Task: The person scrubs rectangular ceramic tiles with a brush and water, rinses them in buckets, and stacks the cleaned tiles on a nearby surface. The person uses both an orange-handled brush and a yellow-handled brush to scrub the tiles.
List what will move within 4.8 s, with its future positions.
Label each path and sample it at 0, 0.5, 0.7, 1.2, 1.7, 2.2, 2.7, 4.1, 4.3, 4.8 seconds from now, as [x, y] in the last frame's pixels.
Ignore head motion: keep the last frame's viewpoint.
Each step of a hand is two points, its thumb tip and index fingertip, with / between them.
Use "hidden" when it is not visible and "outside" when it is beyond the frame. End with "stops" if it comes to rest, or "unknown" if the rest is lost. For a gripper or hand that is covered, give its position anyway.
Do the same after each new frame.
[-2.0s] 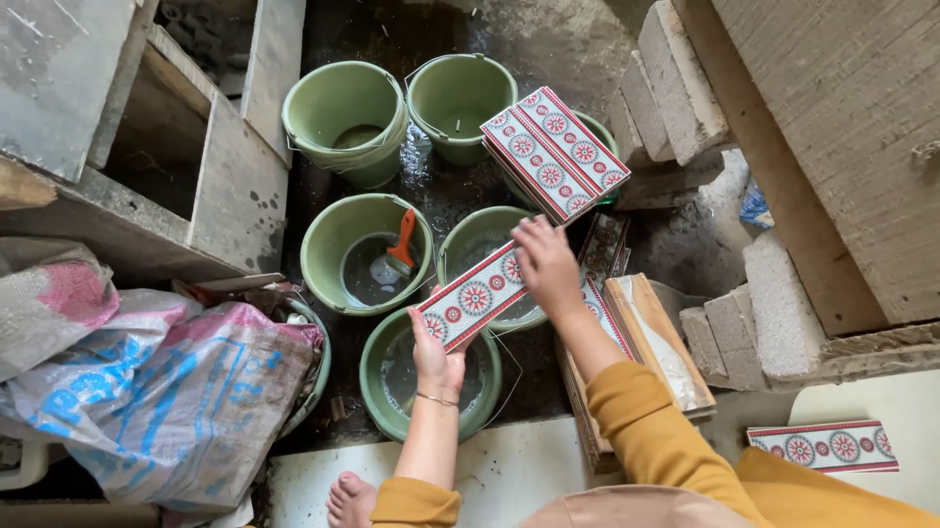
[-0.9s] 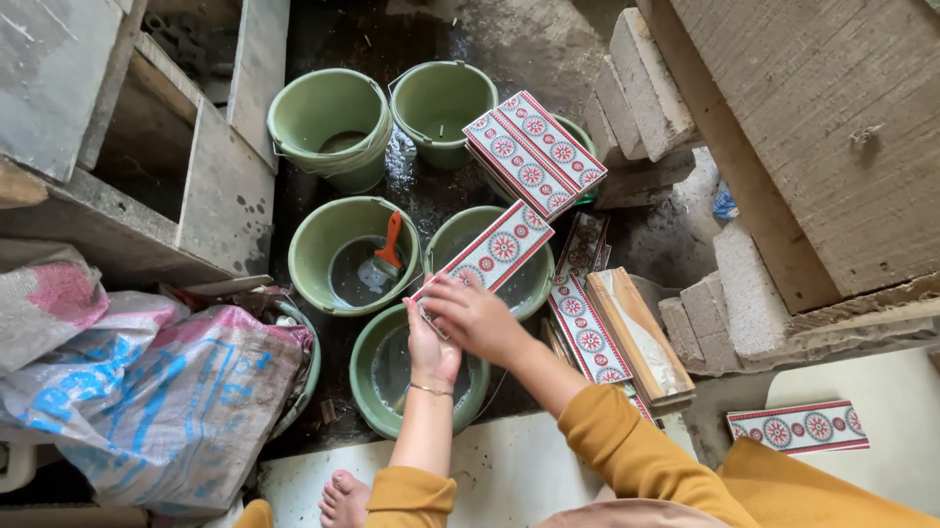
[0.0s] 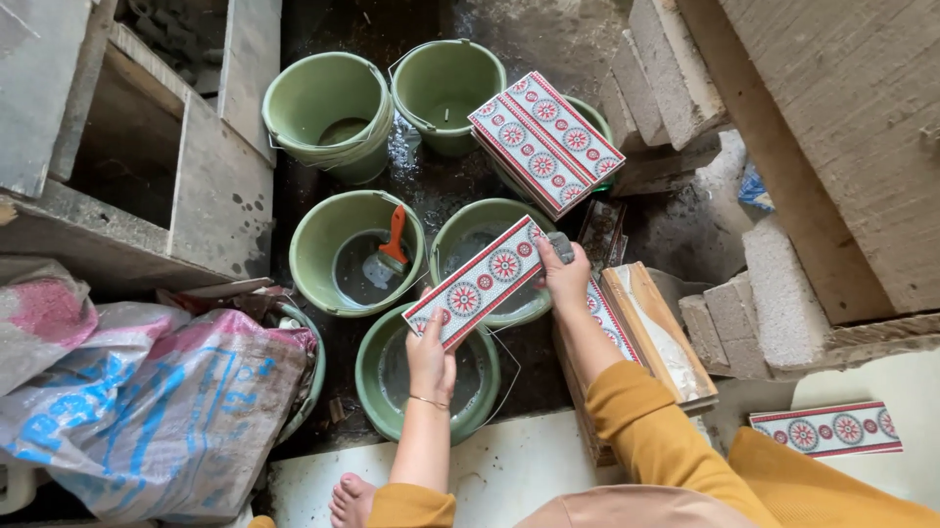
red and white patterned tile: [477, 285] [448, 294] [448, 292] [487, 275] [493, 278] [502, 279] [488, 287] [477, 285] [460, 290] [462, 316]
small gray scrubbing pad: [560, 246] [525, 253] [510, 256] [471, 264] [533, 247] [587, 232] [517, 232] hidden hidden hidden
left hand: [439, 301]/[433, 297] [435, 303]/[420, 287] [428, 299]/[418, 289] [422, 292]/[444, 287] [411, 298]/[443, 287] [430, 298]/[453, 289] [433, 288]/[441, 290] [357, 269]/[417, 254] [468, 291]/[439, 270] [463, 317]/[449, 292]
right hand: [534, 239]/[547, 250] [510, 300]/[505, 289] [512, 307]/[513, 305] [478, 280]/[469, 248] [466, 287]/[453, 278] [610, 244]/[600, 229] [519, 227]/[514, 229] [532, 305]/[527, 290] [497, 317]/[496, 300] [510, 311]/[495, 296]

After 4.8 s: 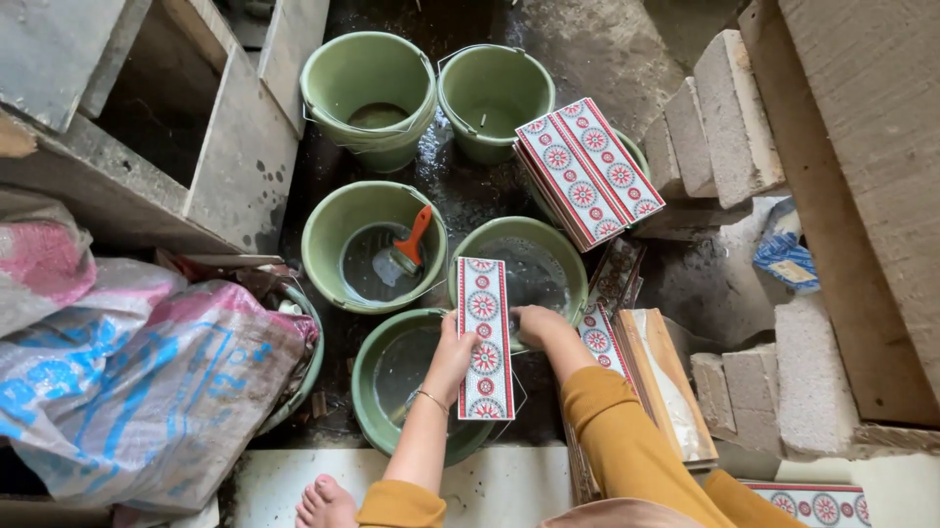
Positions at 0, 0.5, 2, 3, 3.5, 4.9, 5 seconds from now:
red and white patterned tile: [483, 339] [500, 329] [505, 296] [513, 330] [504, 278] [570, 175] [570, 177]
small gray scrubbing pad: hidden hidden [541, 301] hidden hidden [624, 209] [614, 213]
left hand: [486, 341]/[473, 311] [480, 302]/[481, 296] [511, 298]/[481, 258] [485, 308]/[497, 297] [501, 274]/[482, 246] [606, 274]/[592, 233] [588, 270]/[568, 226]
right hand: [520, 337]/[506, 317] [486, 315]/[469, 291] [550, 279]/[542, 292] [490, 307]/[482, 271] [541, 317]/[522, 313] [604, 215]/[616, 208] [594, 215]/[605, 207]

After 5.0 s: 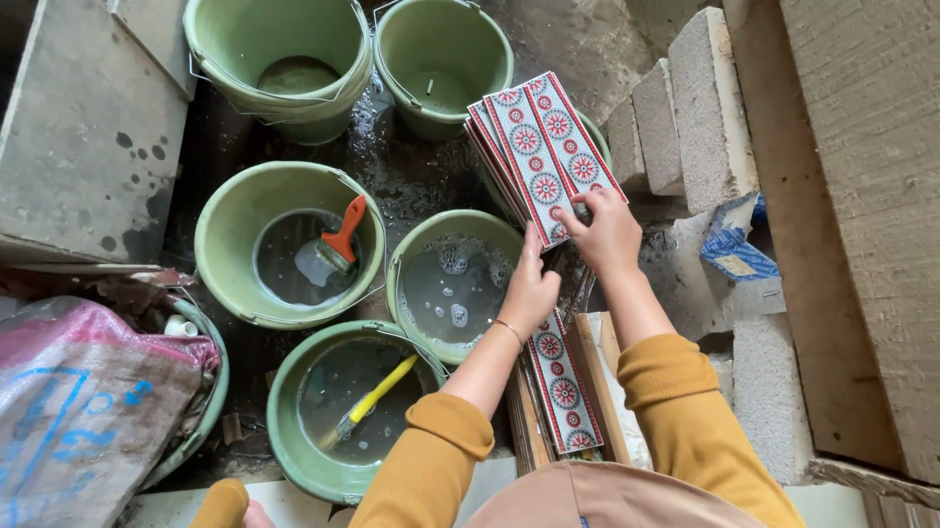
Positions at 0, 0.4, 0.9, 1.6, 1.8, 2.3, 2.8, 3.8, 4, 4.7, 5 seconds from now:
red and white patterned tile: [561, 381] [561, 381] [566, 388] [573, 402] [571, 430] [395, 370] [357, 400] [263, 276] [240, 255] [242, 238] [239, 242]
small gray scrubbing pad: [582, 211] [566, 221] [587, 304] [601, 332] [607, 328] [514, 351] [480, 343] hidden hidden hidden hidden
orange-handled brush: [341, 239] [341, 239] [341, 239] [341, 239] [341, 239] [341, 239] [341, 239] [337, 249] [351, 256] [315, 235] [293, 259]
left hand: [550, 276]/[529, 224] [551, 286]/[528, 236] [582, 415]/[552, 405] [567, 413]/[560, 418] [560, 420]/[554, 412] [385, 411]/[372, 409] [338, 405]/[330, 416] [236, 244]/[236, 252] [205, 208]/[221, 219] [185, 240]/[192, 220] [197, 245]/[196, 224]
right hand: [559, 213]/[572, 204] [553, 236]/[556, 207] [570, 309]/[571, 300] [576, 341]/[576, 327] [581, 334]/[582, 318] [502, 340]/[496, 323] [478, 355]/[475, 346] [346, 282]/[330, 262] [356, 248]/[337, 229] [324, 267]/[313, 247] [307, 286]/[289, 270]

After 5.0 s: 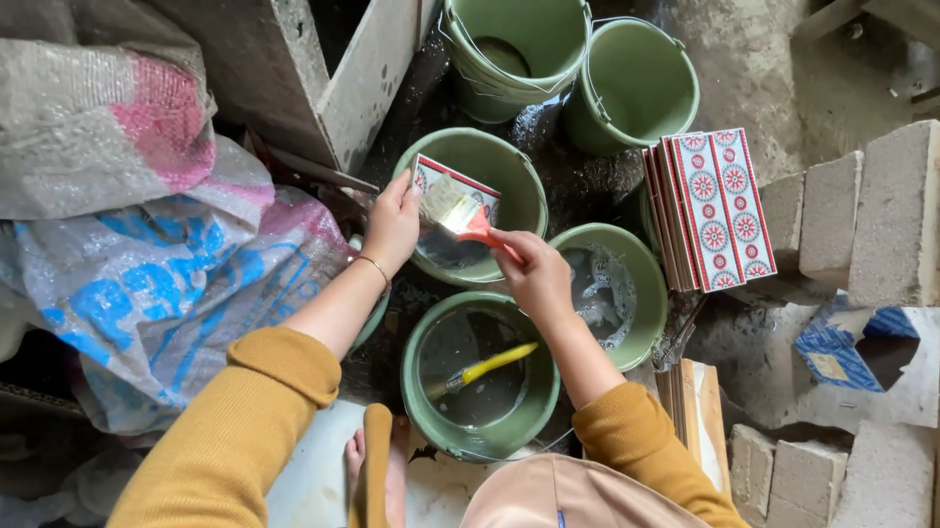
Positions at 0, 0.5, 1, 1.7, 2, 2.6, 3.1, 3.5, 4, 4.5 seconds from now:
red and white patterned tile: [455, 195] [440, 209] [446, 207] [438, 202] [452, 211] [472, 218] [475, 218] [469, 217] [450, 207] [440, 220]
orange-handled brush: [473, 223] [483, 238] [476, 227] [472, 227] [488, 236] [517, 188] [542, 176] [542, 188] [474, 227] [478, 211]
left hand: [418, 185]/[415, 166] [421, 200]/[416, 185] [429, 200]/[422, 184] [427, 197]/[421, 181] [445, 215]/[434, 177] [461, 210]/[467, 198] [457, 217]/[467, 205] [452, 215]/[462, 203] [439, 195]/[438, 193] [423, 179]/[433, 197]
right hand: [495, 252]/[487, 234] [492, 233]/[489, 229] [479, 228]/[475, 216] [514, 223]/[498, 210] [490, 223]/[487, 212] [556, 189]/[553, 171] [597, 200]/[595, 195] [603, 196]/[600, 192] [475, 237]/[476, 228] [544, 240]/[542, 237]

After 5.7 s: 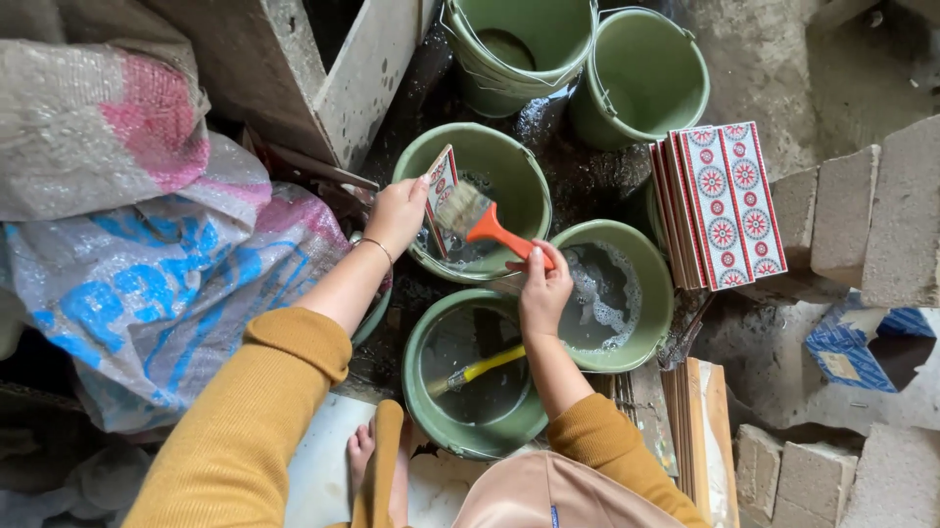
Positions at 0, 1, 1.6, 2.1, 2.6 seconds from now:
red and white patterned tile: [439, 198] [443, 180] [479, 175] [479, 193] [482, 197]
orange-handled brush: [483, 224] [515, 227] [565, 236] [543, 197] [560, 172]
left hand: [425, 178]/[431, 190] [415, 175]/[412, 162] [423, 205]/[418, 193] [443, 230]/[440, 217] [449, 239]/[440, 225]
right hand: [537, 251]/[536, 240] [545, 249]/[546, 240] [626, 258]/[623, 247] [559, 220]/[562, 205] [563, 177]/[565, 167]

